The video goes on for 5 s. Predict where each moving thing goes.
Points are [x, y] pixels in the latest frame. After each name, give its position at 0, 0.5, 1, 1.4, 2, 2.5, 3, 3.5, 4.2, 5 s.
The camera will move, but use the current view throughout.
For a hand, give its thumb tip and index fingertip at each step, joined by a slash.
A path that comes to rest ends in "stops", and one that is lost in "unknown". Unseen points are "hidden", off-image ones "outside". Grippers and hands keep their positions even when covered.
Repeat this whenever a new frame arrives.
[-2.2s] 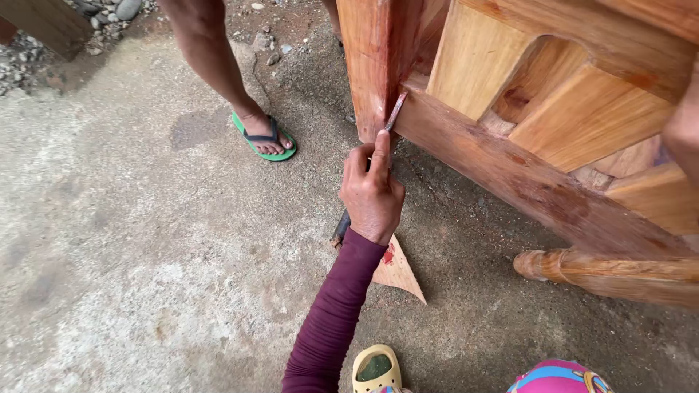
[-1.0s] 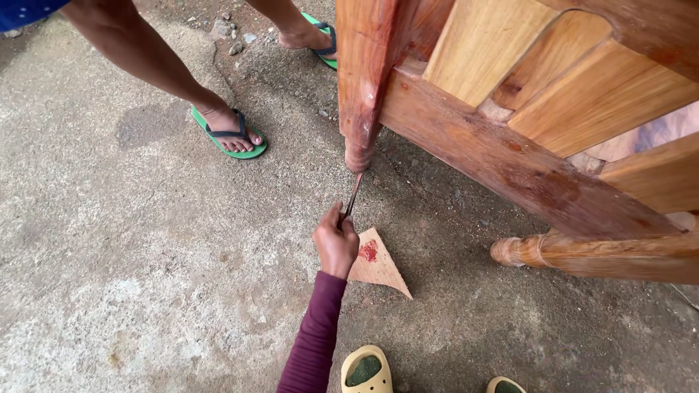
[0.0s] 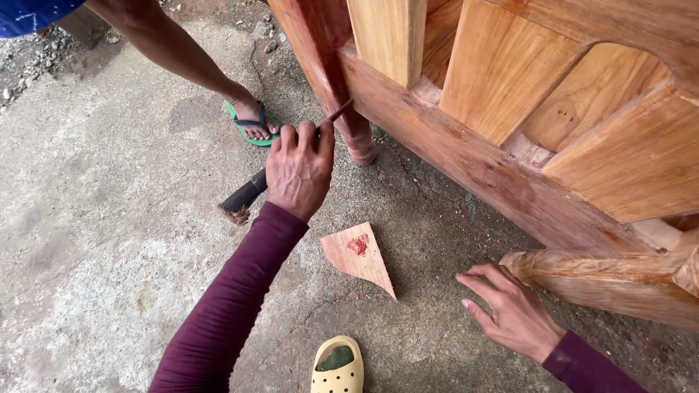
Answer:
black-handled chisel: [286, 162] [295, 234] [320, 245] [316, 221] [323, 225] [324, 223] [294, 237] [297, 190] [303, 171] [307, 173]
wood scrap with red putty: [360, 257] [360, 257] [360, 254] [357, 248] [358, 248] [359, 249] [360, 246] [365, 255] [371, 264] [372, 269]
left hand: [319, 149]/[321, 119] [316, 228]/[338, 210] [336, 249]/[330, 253] [333, 230]/[327, 236] [341, 234]/[335, 241] [342, 233]/[337, 237] [320, 230]/[326, 225] [311, 187]/[325, 157] [325, 164]/[332, 135] [323, 162]/[332, 138]
right hand: [467, 306]/[458, 276] [396, 298]/[406, 266] [390, 293]/[397, 281] [370, 277]/[390, 279] [372, 272]/[389, 278] [372, 272]/[388, 277] [380, 269]/[385, 269] [390, 283]/[389, 283] [400, 293]/[400, 289] [401, 301]/[401, 296]

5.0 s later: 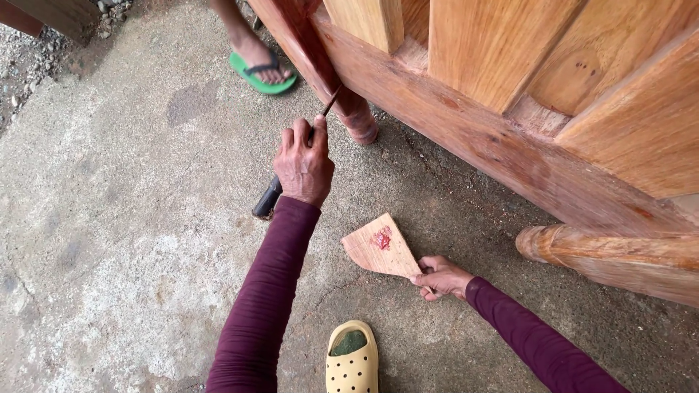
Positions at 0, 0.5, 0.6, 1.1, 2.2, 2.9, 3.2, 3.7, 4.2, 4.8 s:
black-handled chisel: [297, 156] [314, 149] [309, 152] [291, 150] [304, 158] [280, 147] [291, 149] [305, 159] stops
left hand: [314, 142]/[320, 116] [316, 150]/[321, 119] [317, 150]/[322, 118] [305, 144]/[310, 110] [319, 147]/[319, 116] [297, 133]/[300, 102] [310, 136]/[310, 105] [323, 146]/[322, 119] [321, 143]/[319, 114] [316, 151]/[317, 121]

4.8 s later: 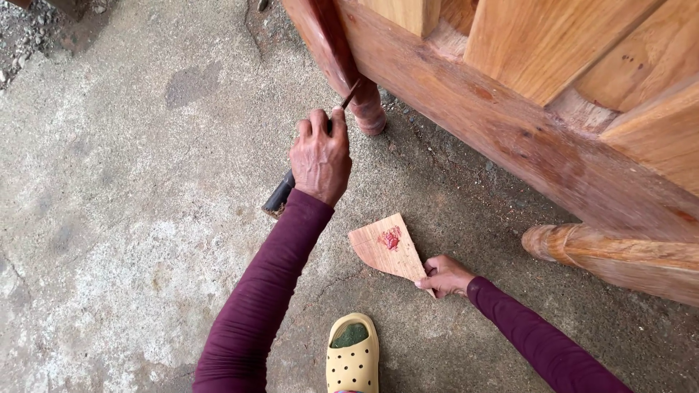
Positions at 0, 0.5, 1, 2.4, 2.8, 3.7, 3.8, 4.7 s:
black-handled chisel: [313, 150] [337, 132] [341, 136] [305, 138] [307, 140] [305, 134] stops
left hand: [331, 141]/[334, 109] [339, 135]/[340, 102] [343, 124]/[348, 107] [331, 126]/[336, 98] [328, 132]/[331, 98] [332, 123]/[333, 103] stops

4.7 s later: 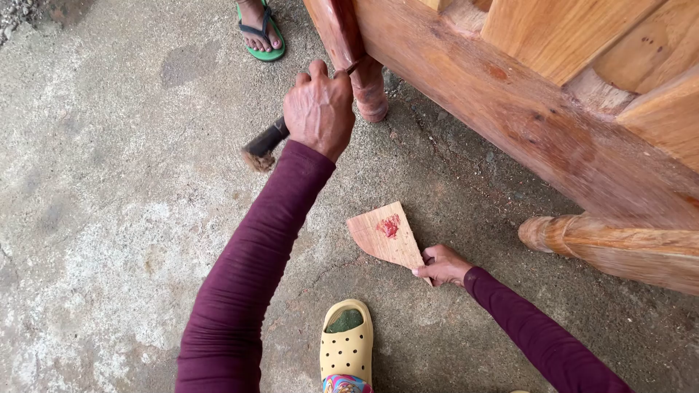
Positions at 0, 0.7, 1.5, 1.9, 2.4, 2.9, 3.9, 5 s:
black-handled chisel: [305, 114] [314, 116] [316, 126] [301, 115] [317, 127] [323, 162] [336, 213] [329, 212]
left hand: [335, 98]/[335, 81] [343, 101]/[341, 81] [334, 118]/[337, 85] [318, 104]/[328, 87] [315, 126]/[322, 105] [338, 148]/[347, 136] [368, 214]/[361, 221] [351, 206]/[357, 200]
right hand: [414, 273]/[417, 267] [415, 273]/[417, 267] [413, 274]/[416, 267] [413, 274]/[418, 269] [413, 275]/[416, 269] [414, 268]/[418, 266] [396, 266]/[407, 262] [403, 261]/[412, 259]

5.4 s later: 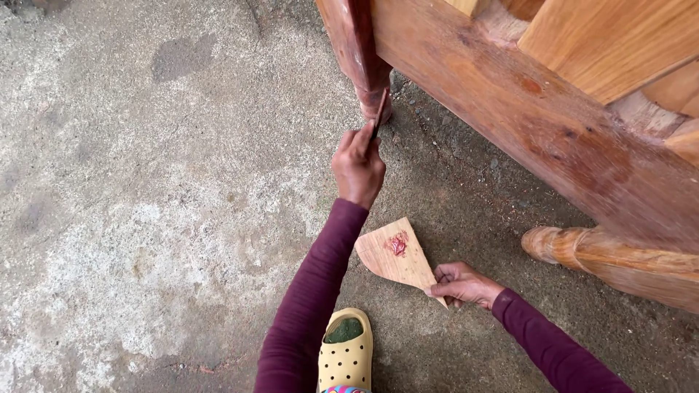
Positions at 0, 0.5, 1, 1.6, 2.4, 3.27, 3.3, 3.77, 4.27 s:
black-handled chisel: [369, 142] [369, 120] [371, 114] [363, 112] [367, 120] [351, 136] [354, 134] [354, 119] [349, 115]
left hand: [374, 139]/[372, 121] [373, 117]/[370, 101] [372, 111]/[371, 95] [364, 108]/[362, 94] [368, 116]/[368, 104] [352, 137]/[350, 112] [355, 136]/[353, 111] [357, 123]/[355, 98] [352, 116]/[350, 85]

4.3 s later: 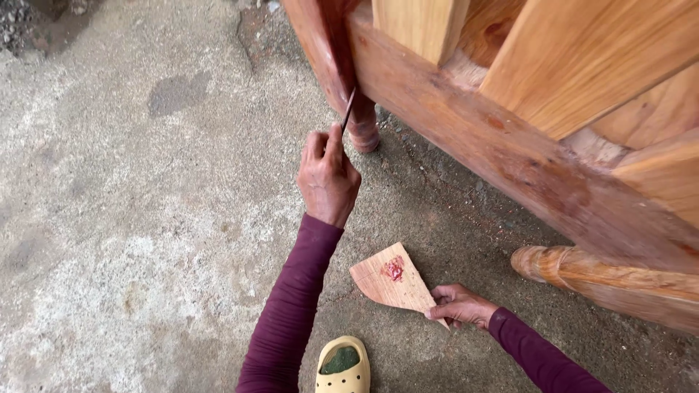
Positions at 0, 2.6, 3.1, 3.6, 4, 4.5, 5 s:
black-handled chisel: [335, 150] outside outside [212, 156] [267, 201] [293, 209] [308, 212]
wood scrap with red putty: [392, 281] [374, 278] [372, 282] [367, 275] [364, 249] [371, 230] [374, 231]
left hand: [338, 151]/[335, 123] outside [353, 1]/[332, 2] [263, 152]/[263, 138] [306, 214]/[296, 218] [332, 224]/[323, 224] [338, 231]/[329, 232]
right hand: [427, 313]/[427, 307] [394, 304]/[404, 294] [390, 316]/[403, 298] [382, 298]/[385, 282] [378, 285]/[386, 260] [379, 270]/[389, 248] [379, 270]/[390, 246]

